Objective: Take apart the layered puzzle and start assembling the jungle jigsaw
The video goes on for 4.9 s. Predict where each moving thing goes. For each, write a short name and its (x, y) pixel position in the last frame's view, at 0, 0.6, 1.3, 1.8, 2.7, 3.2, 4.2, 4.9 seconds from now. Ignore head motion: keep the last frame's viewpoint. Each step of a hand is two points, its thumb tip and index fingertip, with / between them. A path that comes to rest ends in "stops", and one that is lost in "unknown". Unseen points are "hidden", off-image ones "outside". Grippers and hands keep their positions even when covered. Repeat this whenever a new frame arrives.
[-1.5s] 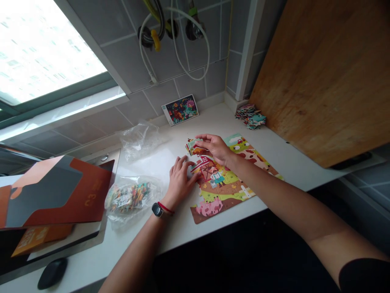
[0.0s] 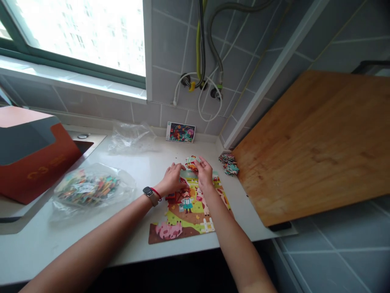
stack of colorful puzzle pieces: (192, 164) (196, 161) (188, 166) (212, 164) (220, 162) (216, 164) (212, 164) (209, 165)
pale blue-green puzzle section: hidden hidden hidden (202, 175) (208, 174) (206, 174) (196, 158) (198, 165)
left hand: (185, 185)/(185, 171) (188, 166)/(185, 172) (183, 160)/(184, 166) (197, 182)/(196, 168) (200, 180)/(200, 171) (206, 172)/(199, 169) (197, 156)/(191, 154) (202, 162)/(196, 160)
right hand: (194, 160)/(198, 156) (199, 157)/(201, 155) (189, 163)/(189, 158) (214, 160)/(216, 158) (224, 157)/(223, 156) (217, 159)/(218, 159) (214, 162)/(214, 158) (210, 164)/(210, 161)

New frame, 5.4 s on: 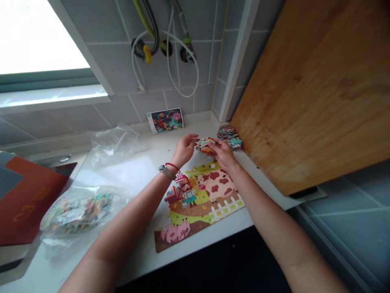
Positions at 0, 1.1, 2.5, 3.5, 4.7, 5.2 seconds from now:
left hand: (197, 141)/(199, 137) (213, 166)/(213, 166) (203, 178)/(192, 160) (205, 193)/(203, 168) (193, 166)/(198, 158) (193, 162)/(198, 152)
right hand: (207, 142)/(210, 140) (215, 139)/(215, 137) (206, 145)/(207, 143) (210, 141)/(212, 139) stops

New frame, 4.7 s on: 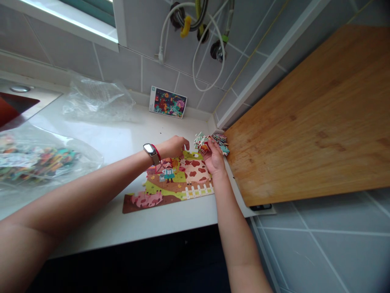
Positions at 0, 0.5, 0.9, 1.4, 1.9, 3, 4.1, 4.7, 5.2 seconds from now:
stack of colorful puzzle pieces: (202, 143) (200, 145) (193, 147) (194, 147) (195, 146) (192, 149) (189, 150) stops
left hand: (181, 156)/(188, 151) (182, 153)/(189, 146) (184, 148)/(188, 143) (191, 139)/(191, 135) (167, 167)/(171, 149) (179, 143)/(183, 148) (178, 146)/(184, 144) (175, 153)/(185, 150) (175, 145)/(180, 150)
right hand: (208, 139)/(209, 138) (205, 139)/(207, 138) (199, 143)/(200, 140) (199, 143)/(200, 140) (200, 142)/(203, 140) (196, 145)/(199, 140) (189, 149)/(193, 139) (184, 156)/(187, 144) (185, 155)/(188, 144)

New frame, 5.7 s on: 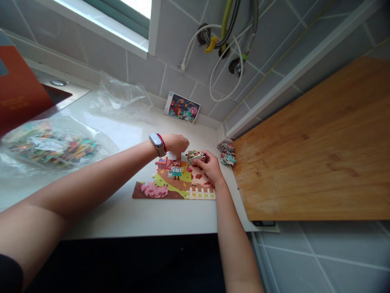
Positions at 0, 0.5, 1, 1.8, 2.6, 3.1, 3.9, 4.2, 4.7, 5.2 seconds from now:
stack of colorful puzzle pieces: (196, 156) (200, 153) (200, 153) (200, 169) (197, 159) (195, 154) (195, 155) (198, 153) (204, 150) (206, 149)
red barn puzzle section: (170, 164) hidden hidden (175, 162) (182, 149) (178, 154) hidden hidden hidden hidden
left hand: (178, 163)/(184, 154) (171, 184)/(180, 165) (169, 179)/(180, 166) (172, 165)/(180, 161) (184, 149)/(187, 153) (180, 152)/(187, 156) (191, 146)/(207, 132) (197, 141)/(204, 131) (176, 188)/(184, 165) (179, 196)/(182, 177)
right hand: (193, 160)/(197, 153) (198, 154)/(202, 150) (198, 155)/(202, 150) (207, 174)/(198, 165) (202, 161)/(197, 155) (194, 157)/(196, 149) (193, 158)/(196, 150) (196, 156)/(199, 148) (207, 151)/(207, 150) (210, 151)/(210, 150)

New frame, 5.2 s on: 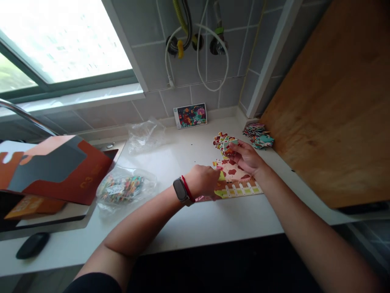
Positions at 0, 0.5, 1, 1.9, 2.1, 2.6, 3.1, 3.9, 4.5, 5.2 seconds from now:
stack of colorful puzzle pieces: (225, 143) (227, 144) (228, 149) (229, 148) (227, 148) (228, 148) (230, 149) (221, 166) (220, 159) (220, 158)
pink pig puzzle section: (190, 196) (190, 196) (190, 195) (200, 193) (199, 192) (197, 196) (199, 196) hidden hidden hidden
green and brown puzzle section: hidden hidden hidden hidden hidden hidden hidden (218, 187) (207, 184) (212, 186)
left hand: (217, 200)/(215, 180) (181, 198)/(180, 180) (180, 201)/(179, 191) (202, 189)/(193, 181) (198, 191)/(188, 179) (196, 203)/(197, 190) (199, 198)/(191, 190) (209, 173)/(200, 160) (200, 192)/(198, 175) (201, 177)/(189, 164)
right hand: (228, 144)/(230, 143) (232, 146)/(228, 141) (231, 149)/(230, 147) (229, 149)/(228, 144) (227, 148)/(225, 144) (227, 148)/(227, 144) (228, 149)/(226, 143) (225, 171)/(213, 163) (220, 160)/(216, 156) (220, 159)/(217, 155)

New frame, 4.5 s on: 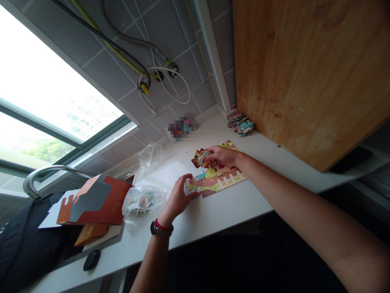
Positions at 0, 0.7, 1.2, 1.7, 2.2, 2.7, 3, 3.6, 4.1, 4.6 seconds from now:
stack of colorful puzzle pieces: (202, 158) (202, 157) (202, 157) (203, 156) (203, 155) (203, 155) (206, 147) (201, 155) stops
green and brown puzzle section: (199, 183) (198, 183) (204, 180) (205, 176) (205, 175) (204, 173) (189, 160) (187, 165) stops
left hand: (197, 192)/(192, 177) (188, 179)/(180, 170) (206, 182)/(200, 171) (204, 183)/(201, 174) (209, 180)/(206, 179) (210, 174)/(207, 178) (190, 159)/(189, 163) (193, 162)/(192, 168) (192, 163)/(195, 165) (194, 164)/(194, 162)
right hand: (200, 160)/(199, 157) (201, 158)/(200, 155) (201, 157)/(201, 155) (201, 156)/(201, 154) (201, 155)/(201, 152) (201, 155)/(201, 153) (204, 146)/(206, 144) (199, 156)/(199, 151) stops

